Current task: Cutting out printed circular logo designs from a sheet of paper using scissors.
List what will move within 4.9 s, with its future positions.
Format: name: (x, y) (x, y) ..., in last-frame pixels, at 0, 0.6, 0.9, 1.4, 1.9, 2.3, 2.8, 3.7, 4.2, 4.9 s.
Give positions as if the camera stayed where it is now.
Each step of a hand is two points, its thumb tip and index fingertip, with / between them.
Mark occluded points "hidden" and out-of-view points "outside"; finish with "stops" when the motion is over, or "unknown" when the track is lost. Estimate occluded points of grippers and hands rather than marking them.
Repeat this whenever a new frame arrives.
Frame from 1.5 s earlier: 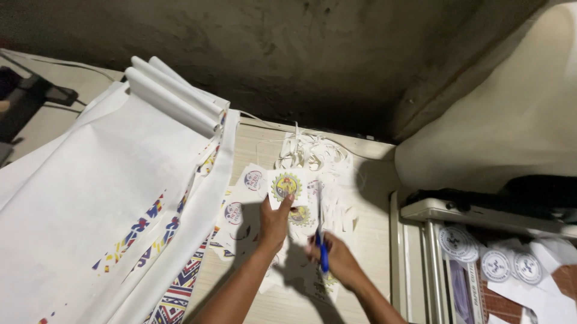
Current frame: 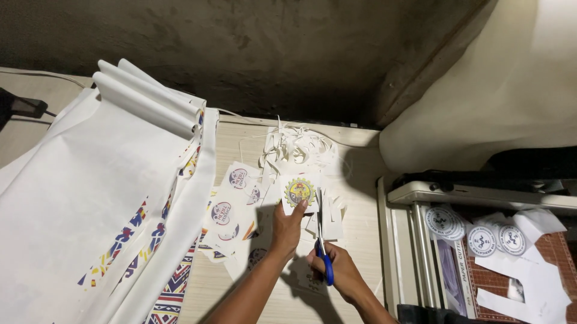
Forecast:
blue-handled scissors: (321, 241) (330, 240) (341, 231) (342, 198) (344, 233) (344, 241) (337, 225) (344, 196) (311, 246) (315, 235)
paper square with yellow-green sun logo: (300, 193) (318, 211) (317, 215) (315, 220) (323, 255) (317, 273) stops
paper square with yellow-green sun logo: (288, 206) (288, 206) (288, 206) (288, 206) (288, 206) (291, 207) (295, 207) (301, 210) (286, 186) (293, 184)
left hand: (306, 201)/(304, 193) (318, 219)/(317, 213) (317, 223)/(314, 216) (286, 216)/(297, 216) (289, 234)/(288, 229) (287, 214)/(270, 199) (287, 204)/(285, 202) (303, 216)/(301, 208) (292, 191)/(286, 182) (299, 189)/(296, 183)
right hand: (308, 256)/(312, 260) (319, 253)/(318, 255) (326, 239)/(325, 243) (325, 213)/(328, 206) (333, 249)/(336, 247) (337, 259)/(342, 259) (328, 241)/(331, 235) (324, 212)/(327, 207) (298, 264)/(302, 259) (302, 248)/(305, 253)

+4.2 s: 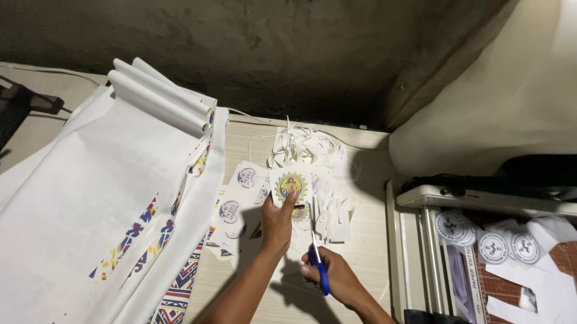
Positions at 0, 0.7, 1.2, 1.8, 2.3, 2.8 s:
blue-handled scissors: (316, 248) (319, 236) (339, 239) (357, 219) (319, 242) (312, 237)
paper square with yellow-green sun logo: (291, 186) (298, 185) (324, 204) (323, 233) (279, 194) (284, 190)
left hand: (296, 192)/(291, 183) (303, 190)/(301, 184) (326, 212)/(325, 207) (320, 236)/(321, 231) (288, 197)/(284, 189) (294, 193)/(292, 186)
right hand: (302, 265)/(306, 261) (306, 250)/(309, 254) (323, 250)/(325, 254) (339, 235)/(340, 232) (307, 262)/(312, 261) (300, 258)/(305, 258)

